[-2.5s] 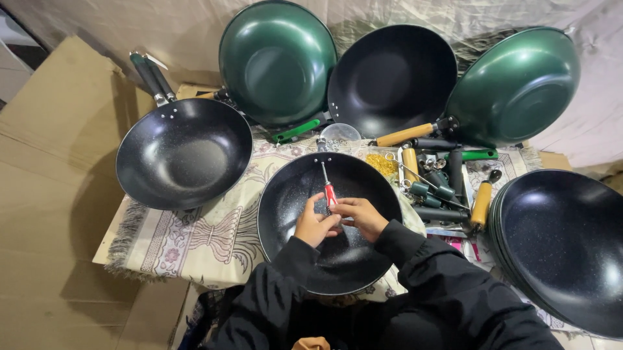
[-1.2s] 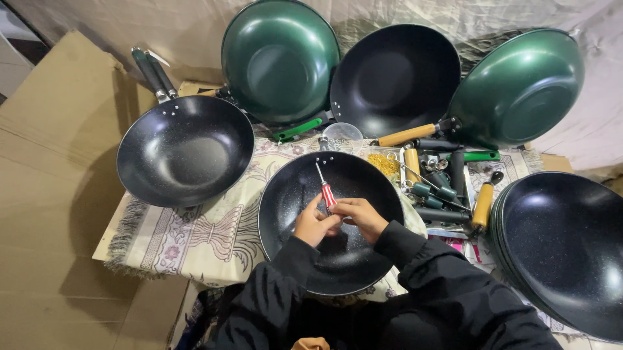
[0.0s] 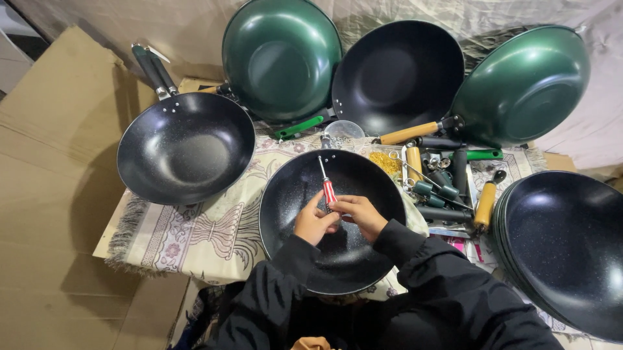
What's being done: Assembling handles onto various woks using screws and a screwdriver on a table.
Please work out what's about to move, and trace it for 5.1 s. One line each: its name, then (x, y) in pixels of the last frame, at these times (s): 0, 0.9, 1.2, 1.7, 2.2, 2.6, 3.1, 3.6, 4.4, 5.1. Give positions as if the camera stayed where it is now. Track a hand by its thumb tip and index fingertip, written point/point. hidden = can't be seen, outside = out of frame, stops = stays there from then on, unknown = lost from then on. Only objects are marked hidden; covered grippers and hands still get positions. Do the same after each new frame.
red and white screwdriver: (328, 188) (327, 186) (327, 186) (327, 185) (327, 186) (328, 184) (331, 185) (329, 188) (407, 173) (421, 178)
left hand: (338, 216)/(322, 192) (337, 211)/(319, 187) (335, 208)/(319, 185) (336, 206)/(320, 186) (339, 209)/(319, 185) (337, 209)/(318, 185) (340, 211)/(320, 187) (342, 215)/(323, 192) (405, 204)/(400, 175) (411, 191)/(414, 177)
right hand: (326, 205)/(325, 203) (328, 200)/(330, 212) (329, 198)/(332, 208) (329, 198)/(332, 210) (329, 201)/(331, 208) (329, 198)/(330, 207) (338, 197)/(335, 197) (329, 202)/(327, 199) (393, 186)/(401, 176) (410, 180)/(423, 179)

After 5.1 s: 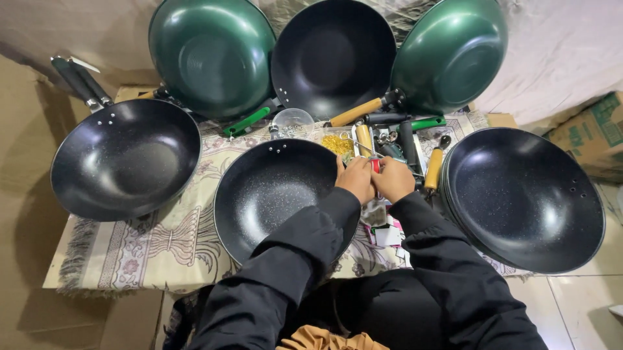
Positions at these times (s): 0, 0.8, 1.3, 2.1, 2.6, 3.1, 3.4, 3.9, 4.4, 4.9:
red and white screwdriver: (376, 165) (381, 137) (373, 146) (379, 155) stops
black speckled wok: (286, 209) (286, 209) (286, 209) (275, 211) (274, 212) (272, 212) (272, 213) (273, 219) (271, 225) (266, 225)
left hand: (369, 180)/(370, 165) (372, 162)/(377, 138) (369, 162)/(368, 143) (358, 212)/(358, 185) (345, 210)/(352, 203) (324, 169)/(319, 148) (323, 177)/(323, 152) (324, 187)/(329, 161) (322, 191)/(330, 172) (334, 162)/(339, 152)
right hand: (366, 169)/(379, 166) (379, 141)/(386, 138) (377, 146)/(389, 141) (344, 162)/(344, 157) (329, 167)/(331, 165) (331, 172)/(335, 174) (330, 171)/(342, 157) (342, 161)/(338, 144) (338, 156)/(339, 155) (364, 134)/(367, 128)

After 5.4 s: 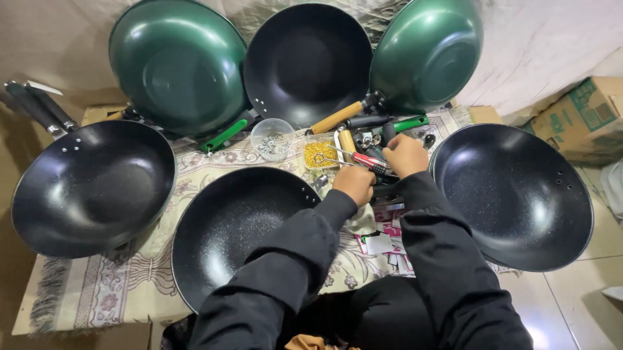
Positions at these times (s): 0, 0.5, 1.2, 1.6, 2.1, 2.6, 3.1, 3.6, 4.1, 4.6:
black cylindrical wok handle: (386, 191) (374, 182) (355, 169) (307, 161) (301, 178) (316, 194) (322, 205) (352, 152) (355, 152) (358, 157)
left hand: (370, 187)/(370, 184) (369, 194)/(367, 188) (358, 172)/(344, 148) (285, 153)/(271, 139) (287, 165)/(282, 153) (338, 203)/(320, 183) (336, 199)/(332, 195) (334, 190)/(322, 174) (328, 189)/(315, 178) (326, 189)/(313, 177)
right hand: (387, 151)/(391, 148) (382, 176)/(385, 178) (353, 195)/(359, 175) (321, 175)/(323, 153) (291, 195)/(293, 176) (303, 198)/(304, 183) (307, 189)/(306, 173) (342, 169)/(354, 149) (347, 158)/(353, 157) (359, 148)/(357, 158)

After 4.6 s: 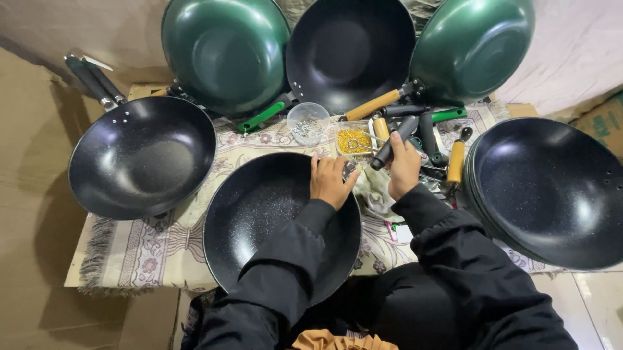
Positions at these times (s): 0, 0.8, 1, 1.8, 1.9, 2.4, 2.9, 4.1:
black cylindrical wok handle: (394, 142) (383, 146) (382, 144) (385, 120) (377, 117) (385, 139) (380, 142) (378, 141)
right hand: (395, 134)/(391, 144) (391, 135)/(377, 144) (389, 136)/(377, 144) (369, 119)/(390, 109) (364, 119)/(388, 104) (373, 142)/(397, 126) (376, 143)/(389, 126) (365, 140)/(404, 119)

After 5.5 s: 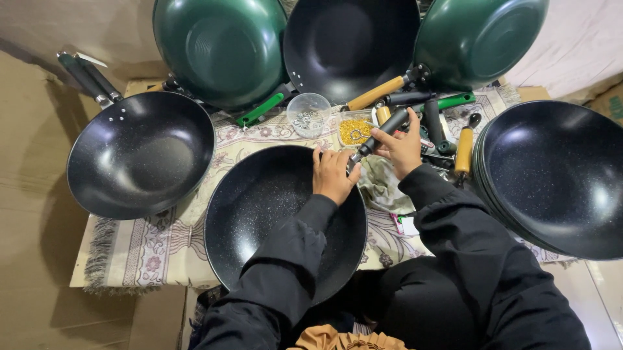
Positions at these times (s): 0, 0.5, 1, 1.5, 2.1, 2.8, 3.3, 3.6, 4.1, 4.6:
black cylindrical wok handle: (385, 131) (384, 130) (383, 131) (378, 133) (377, 138) (376, 139) (375, 138) (373, 137) (373, 132) (373, 132)
left hand: (361, 165)/(352, 153) (360, 164)/(351, 153) (360, 164)/(351, 154) (360, 165)/(351, 152) (362, 164)/(355, 146) (362, 165)/(350, 150) (360, 164)/(357, 143) (359, 165)/(355, 141) (391, 147)/(390, 137) (389, 165)/(384, 158)
right hand: (369, 131)/(408, 109) (371, 130)/(412, 104) (370, 131)/(409, 107) (367, 135)/(404, 108) (370, 134)/(402, 115) (383, 127)/(395, 114) (372, 136)/(396, 114) (388, 132)/(408, 115) (421, 102)/(420, 94) (405, 149)/(405, 149)

